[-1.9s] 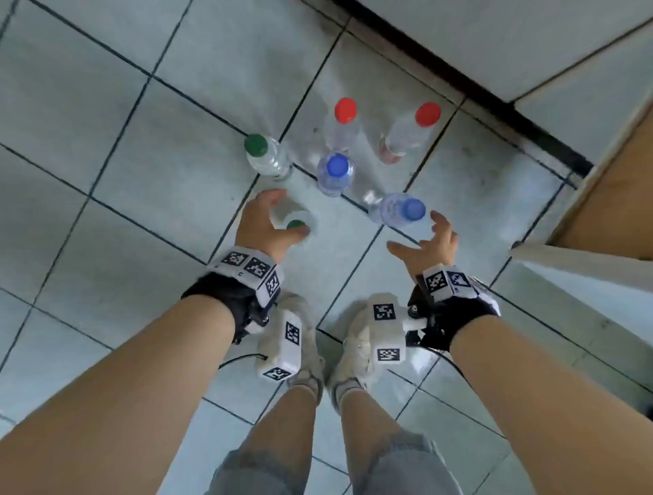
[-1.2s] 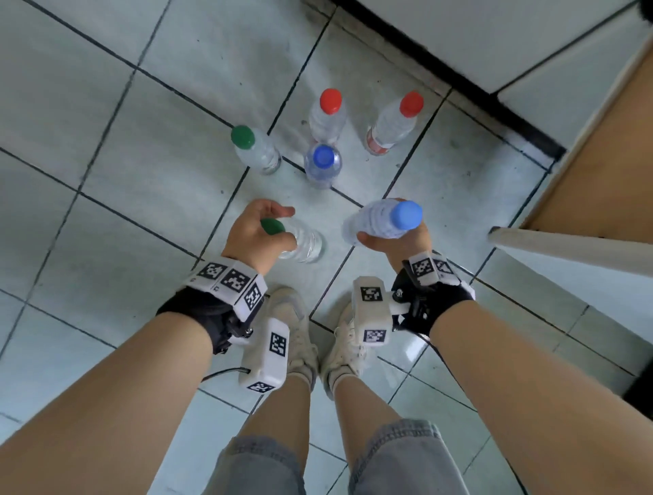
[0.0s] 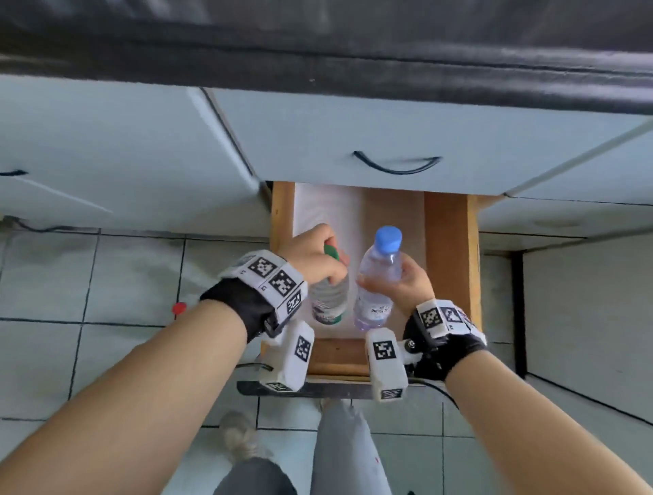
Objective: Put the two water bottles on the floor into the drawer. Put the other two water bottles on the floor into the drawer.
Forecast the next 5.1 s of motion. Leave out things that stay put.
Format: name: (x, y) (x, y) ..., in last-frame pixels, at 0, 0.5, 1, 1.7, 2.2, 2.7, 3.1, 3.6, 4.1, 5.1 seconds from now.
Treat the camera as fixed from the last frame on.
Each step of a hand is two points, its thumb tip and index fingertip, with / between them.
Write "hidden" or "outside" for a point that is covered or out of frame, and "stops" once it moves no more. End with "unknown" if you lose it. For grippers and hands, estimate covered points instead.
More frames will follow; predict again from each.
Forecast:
green-capped water bottle: (330, 291) (339, 264) (304, 254) (282, 315) stops
water bottle with light blue cap and pale label: (377, 281) (366, 277) (335, 275) (371, 272) stops
green-capped water bottle: (155, 345) (155, 345) (155, 345) (155, 345) (155, 345) (154, 345) (149, 357) outside (265, 269) (344, 281)
water bottle with dark blue cap and blue label: (195, 335) (195, 335) (195, 335) (195, 335) (195, 335) (200, 333) (194, 341) (96, 387) (359, 285) (399, 271)
left hand: (334, 279)/(331, 254) (346, 250)/(345, 233) (322, 271)/(310, 259) (209, 254)/(221, 237) (78, 373)/(68, 360) (165, 348)/(149, 335) (150, 357)/(140, 348) outside (254, 247)/(257, 229) (356, 280)/(339, 265)
right hand: (351, 279)/(368, 260) (363, 278)/(373, 269) (345, 290)/(342, 278) (246, 295)/(234, 290) (164, 367)/(165, 354) (198, 351)/(203, 322) (186, 353)/(199, 329) (74, 407)/(113, 351) (330, 293)/(374, 251) (386, 289)/(411, 263)

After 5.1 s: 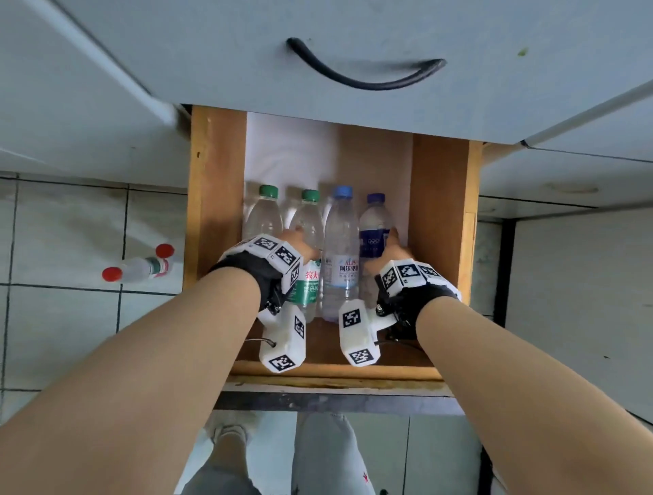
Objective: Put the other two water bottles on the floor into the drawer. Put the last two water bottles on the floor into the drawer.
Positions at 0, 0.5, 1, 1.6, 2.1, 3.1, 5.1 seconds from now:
green-capped water bottle: (306, 250) (285, 225) stops
water bottle with dark blue cap and blue label: (374, 240) (387, 254) stops
red-capped water bottle with red label: (136, 269) (136, 269) (136, 269) (135, 267) (62, 330) (248, 292) (271, 253)
red-capped water bottle with picture label: (163, 255) (163, 255) (163, 255) (173, 252) (119, 308) (356, 261) (325, 248)
left hand: (317, 251)/(299, 230) (49, 236)/(62, 230) (5, 314)/(2, 301) (134, 275)/(127, 254) (43, 322)/(49, 302) (214, 192)/(268, 220) (280, 270)/(257, 222)
right hand: (356, 262)/(389, 230) (163, 249)/(148, 238) (110, 312)/(136, 293) (170, 262)/(187, 236) (107, 313)/(136, 281) (324, 231)/(344, 227) (302, 303)/(309, 302)

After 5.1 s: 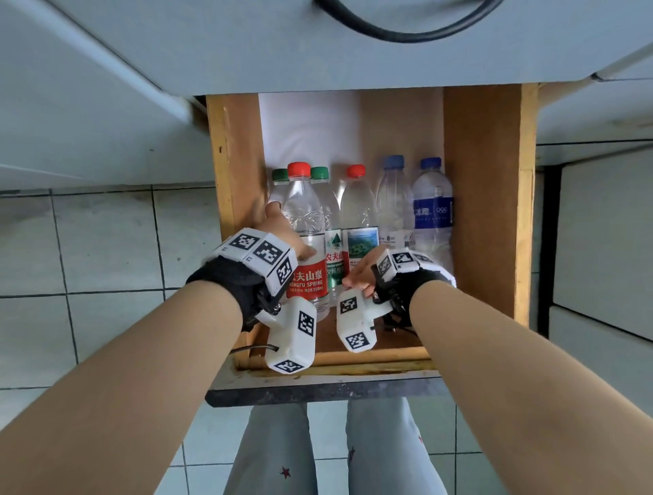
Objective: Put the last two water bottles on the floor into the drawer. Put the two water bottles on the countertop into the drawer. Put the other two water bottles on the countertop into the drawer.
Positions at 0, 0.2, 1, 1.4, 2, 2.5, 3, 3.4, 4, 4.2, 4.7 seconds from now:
red-capped water bottle with red label: (305, 240) (306, 241) (304, 279) stops
red-capped water bottle with picture label: (359, 227) (360, 247) stops
white-capped water bottle: hidden hidden hidden hidden hidden hidden (345, 220) (341, 234) (348, 239) stops
white-capped water bottle: hidden hidden hidden hidden hidden hidden (459, 202) (384, 229) (398, 244) stops

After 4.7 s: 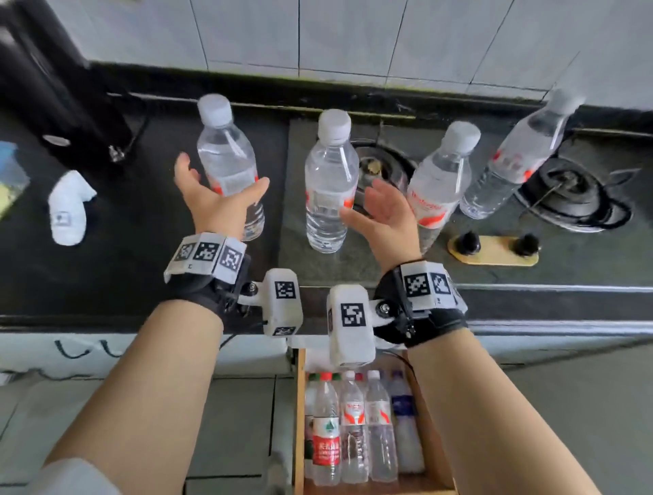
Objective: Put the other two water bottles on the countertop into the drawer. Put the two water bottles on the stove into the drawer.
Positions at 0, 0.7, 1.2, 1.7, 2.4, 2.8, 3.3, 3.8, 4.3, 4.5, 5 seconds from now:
white-capped water bottle: (231, 168) (261, 262) (365, 391) (341, 419) (353, 429) stops
white-capped water bottle: (331, 184) (356, 257) (412, 393) (401, 405) (423, 422) stops
white-capped water bottle: (437, 192) (437, 192) (437, 192) (437, 192) (437, 192) (437, 192) (435, 194) (441, 214) (433, 377) (406, 414) (378, 416)
white-capped water bottle: (518, 155) (518, 155) (518, 155) (518, 155) (518, 155) (518, 155) (516, 158) (522, 179) (480, 359) (441, 401) (405, 411)
left hand: (266, 182)/(193, 157) (294, 279)/(265, 253) (393, 395)/(377, 377) (366, 406)/(336, 403) (399, 377)/(397, 376) (429, 250)/(403, 232) (469, 202)/(426, 159) (471, 226)/(432, 176) (455, 386)/(424, 335) (424, 418)/(398, 374) (395, 403)/(359, 386)
right hand: (338, 210)/(366, 183) (338, 293)/(351, 240) (401, 419)/(409, 376) (397, 418)/(414, 404) (419, 374)/(416, 370) (479, 253)/(482, 239) (493, 166)/(544, 144) (493, 205)/(537, 165) (476, 385)/(470, 345) (433, 424)/(438, 390) (392, 415)/(404, 405)

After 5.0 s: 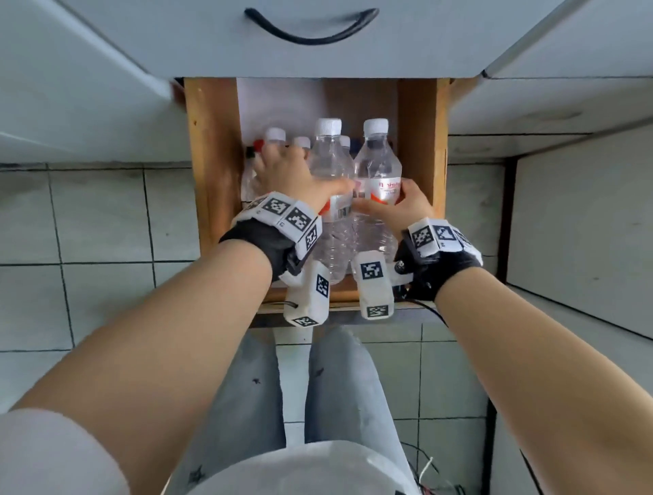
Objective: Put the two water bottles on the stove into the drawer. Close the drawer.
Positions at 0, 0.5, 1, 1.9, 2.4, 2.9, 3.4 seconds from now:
white-capped water bottle: (331, 199) (323, 205) (321, 210) (321, 210) (321, 210) hidden hidden
white-capped water bottle: (377, 192) (368, 198) (369, 205) (369, 205) (369, 205) hidden hidden
wooden drawer with pale front: (318, 196) (318, 196) (318, 196) (312, 223) (314, 141) (312, 108) (301, 98)
left hand: (358, 178)/(306, 156) (328, 192)/(289, 146) (271, 250)/(280, 241) (238, 312)/(247, 329) (226, 195)/(236, 214) (246, 122)/(233, 96) (241, 97)/(237, 79)
right hand: (351, 196)/(379, 185) (346, 215)/(386, 187) (355, 296)/(340, 294) (385, 307)/(369, 327) (384, 194)/(368, 214) (350, 101)/(357, 107) (354, 109)/(355, 100)

